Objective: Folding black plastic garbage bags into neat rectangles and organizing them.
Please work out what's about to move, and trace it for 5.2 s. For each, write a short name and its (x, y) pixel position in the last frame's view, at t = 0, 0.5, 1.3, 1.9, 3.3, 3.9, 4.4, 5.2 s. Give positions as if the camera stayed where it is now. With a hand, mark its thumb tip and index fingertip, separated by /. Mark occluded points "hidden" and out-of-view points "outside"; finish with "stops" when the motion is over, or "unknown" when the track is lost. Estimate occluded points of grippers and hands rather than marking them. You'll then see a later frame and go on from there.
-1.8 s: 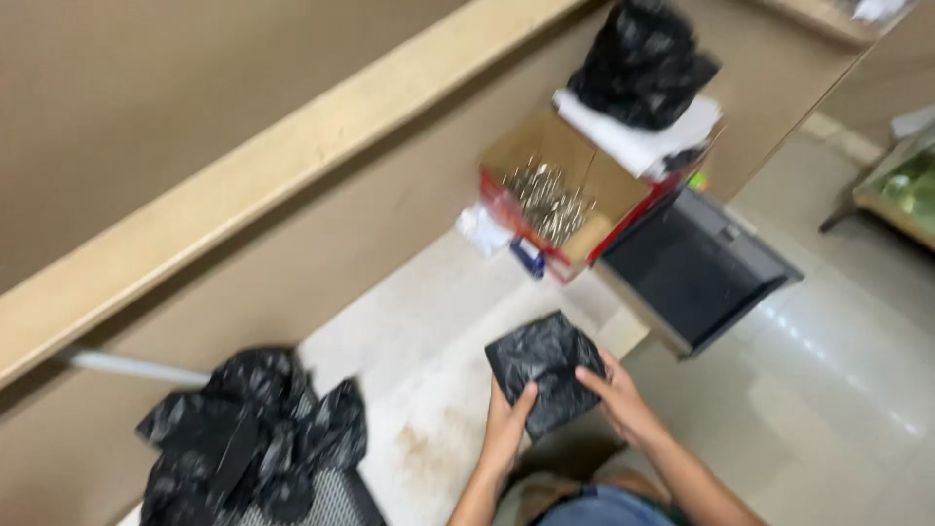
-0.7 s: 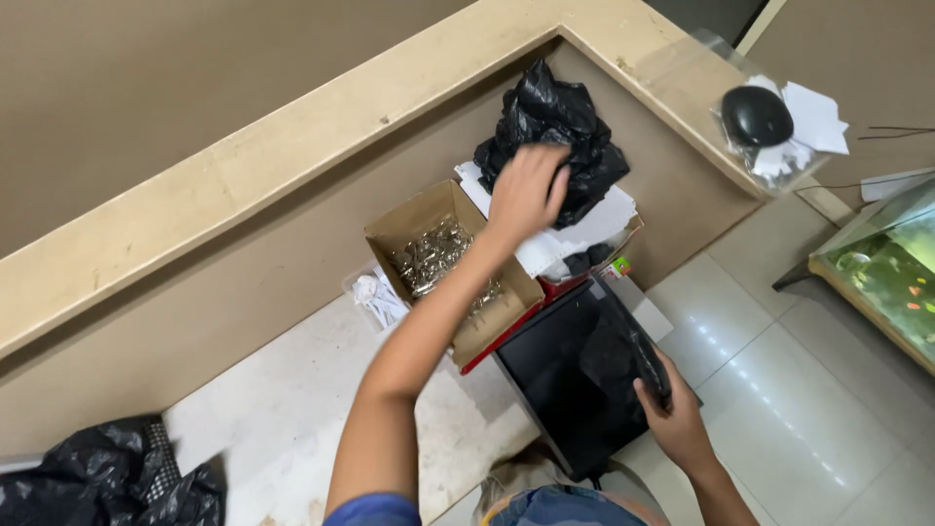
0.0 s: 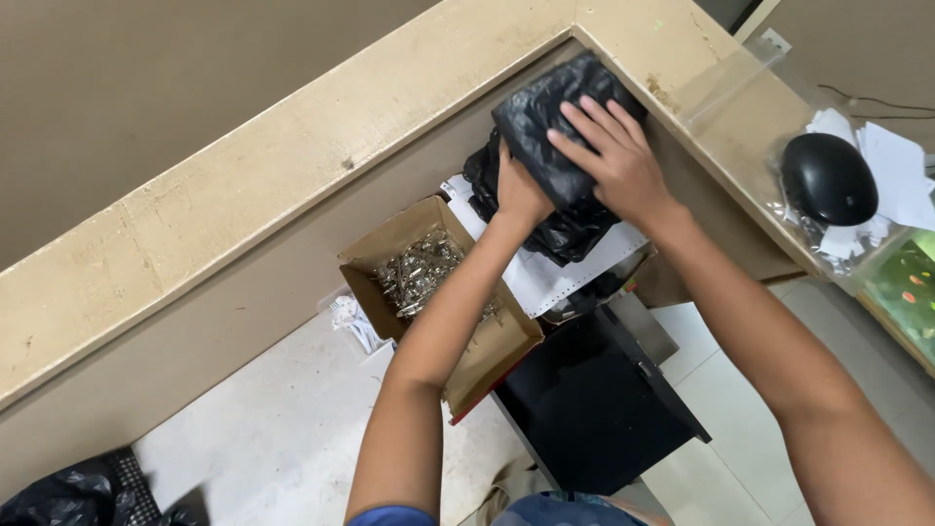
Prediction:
folded black plastic bag: (567, 124) (541, 139) (538, 149) (574, 163) hidden hidden hidden hidden
left hand: (571, 172)/(563, 129) (545, 151)/(535, 133) (548, 178)/(515, 145) outside/(711, 477) outside outside outside outside
right hand: (594, 165)/(557, 133) (570, 163)/(546, 136) (548, 167)/(550, 130) (726, 437)/(685, 407) outside outside outside outside

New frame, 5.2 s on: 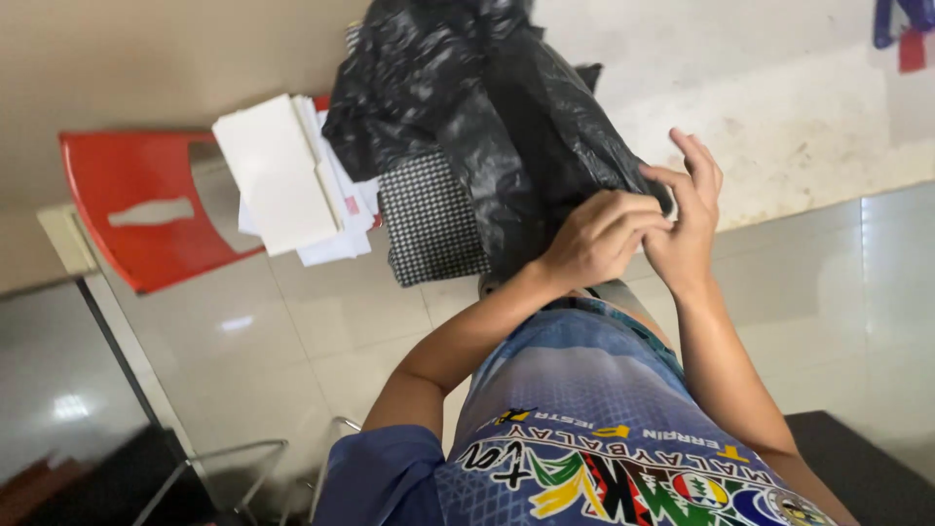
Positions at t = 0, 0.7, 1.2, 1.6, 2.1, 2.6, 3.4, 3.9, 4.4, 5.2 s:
black plastic garbage bag: (541, 153) (814, 157) (737, 164) outside (717, 223) outside (766, 130) outside (701, 97) (699, 151)
left hand: (643, 230)/(655, 217) (710, 135)/(720, 114) (696, 182)/(690, 162) outside (585, 273)/(610, 245) (652, 46)/outside (577, 139)/(595, 126) (599, 76)/(607, 64) (577, 210)/(574, 198) (575, 101)/(566, 103)
right hand: (651, 198)/(659, 166) (887, 128)/(890, 105) (809, 165)/(793, 140) unknown

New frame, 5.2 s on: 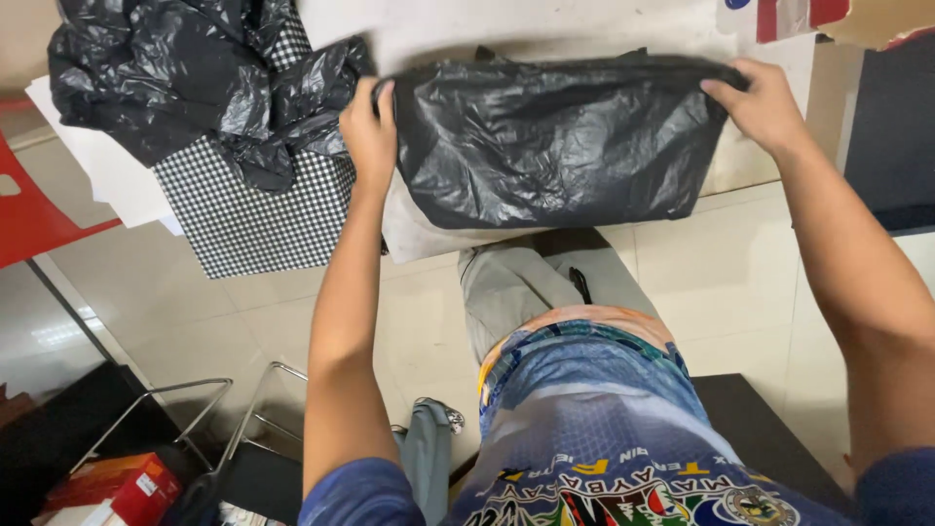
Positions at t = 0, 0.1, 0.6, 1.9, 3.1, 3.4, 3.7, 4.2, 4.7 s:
black plastic garbage bag: (555, 143) (554, 130) (561, 129) (578, 79) (553, 92) (497, 128) (532, 145) (567, 158) (535, 122)
left hand: (388, 86)/(382, 87) (402, 65)/(392, 66) (448, 209)/(424, 199) (604, 186)/(602, 142) (443, 143)/(402, 133) (435, 165)/(419, 146) (569, 202)/(571, 145) (553, 204)/(554, 169) (526, 222)/(513, 189)
right hand: (709, 87)/(715, 88) (692, 78)/(701, 79) (689, 170)/(722, 145) (677, 211)/(692, 176) (499, 22)/outside (445, 74)/(441, 44) (650, 113)/(633, 83) (622, 200)/(635, 176) (566, 95)/(543, 63)

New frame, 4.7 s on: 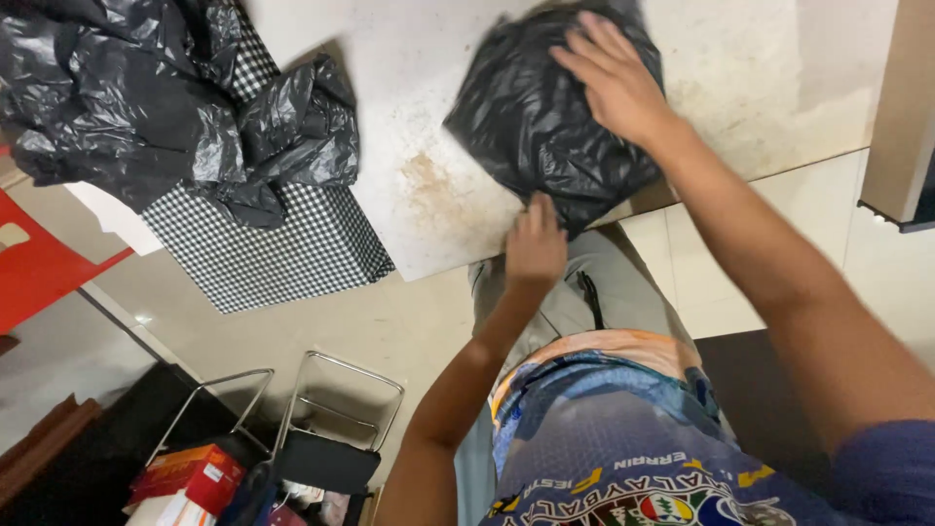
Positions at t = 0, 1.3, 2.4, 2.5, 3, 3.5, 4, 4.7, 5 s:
black plastic garbage bag: (558, 114) (526, 110) (519, 107) (517, 105) (516, 125) (550, 131) (567, 160) (594, 185) (605, 155)
left hand: (557, 230)/(539, 194) (452, 181)/(483, 151) (456, 164)/(429, 138) (447, 162)/(400, 144) (527, 184)/(504, 160) (571, 182)/(555, 162) (555, 178)/(532, 155) (558, 213)/(575, 182) (584, 185)/(603, 160)
right hand: (595, 81)/(564, 48) (642, 151)/(620, 139) (498, 103)/(501, 47) (497, 94)/(499, 39) (556, 105)/(521, 86) (591, 161)/(591, 114) (599, 141)/(600, 124) (644, 214)/(648, 185) (705, 264)/(763, 226)

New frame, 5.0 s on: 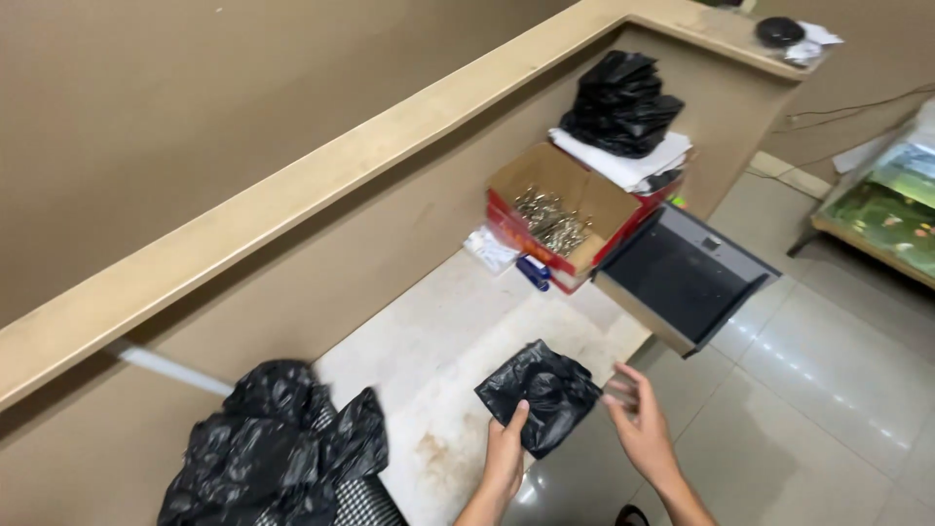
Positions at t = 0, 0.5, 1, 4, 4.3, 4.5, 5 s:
black plastic garbage bag: (539, 396) (753, 372) (716, 302) (603, 88) (603, 88) (603, 88) hidden
left hand: (526, 401)/(532, 392) (712, 393)/(715, 383) (705, 345)/(699, 324) (781, 175)/(798, 164) (758, 283)/(785, 282) (664, 390)/(638, 366) outside
right hand: (604, 403)/(611, 373) (740, 417)/(743, 377) (715, 364)/(719, 313) unknown

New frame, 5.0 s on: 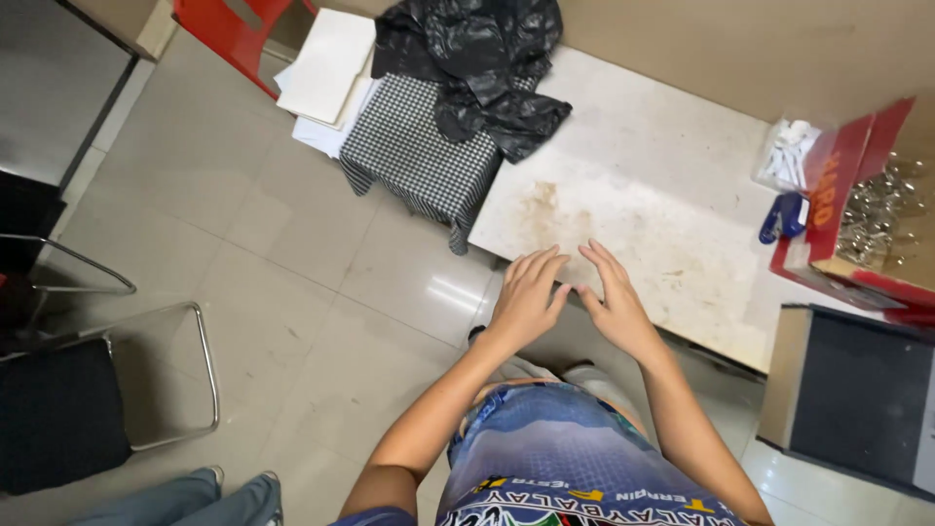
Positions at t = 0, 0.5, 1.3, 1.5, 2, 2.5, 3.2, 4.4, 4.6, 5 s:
black plastic garbage bag: (450, 44) (450, 44) (450, 44) (450, 44) (450, 44) (521, 216) (665, 238) (586, 233) (560, 237) (557, 289)
crumpled black plastic bag: (514, 120) (514, 120) (514, 120) (514, 120) (514, 120) (514, 120) (493, 119) (465, 35) stops
left hand: (567, 289)/(566, 258) (523, 223)/(519, 196) (408, 107)/(406, 96) (388, 100)/(387, 91) (413, 93)/(407, 44) (439, 77)/(446, 65) (494, 172)/(502, 153) (491, 126)/(511, 102) (546, 203)/(581, 178) (619, 219)/(625, 213)
right hand: (584, 289)/(586, 251) (547, 231)/(542, 214) (458, 115)/(455, 104) (451, 110)/(449, 95) (456, 101)/(453, 83) (569, 172)/(578, 166) (770, 254)/(773, 249) (558, 218)/(573, 206) (566, 228)/(569, 213) (658, 248)/(669, 236)

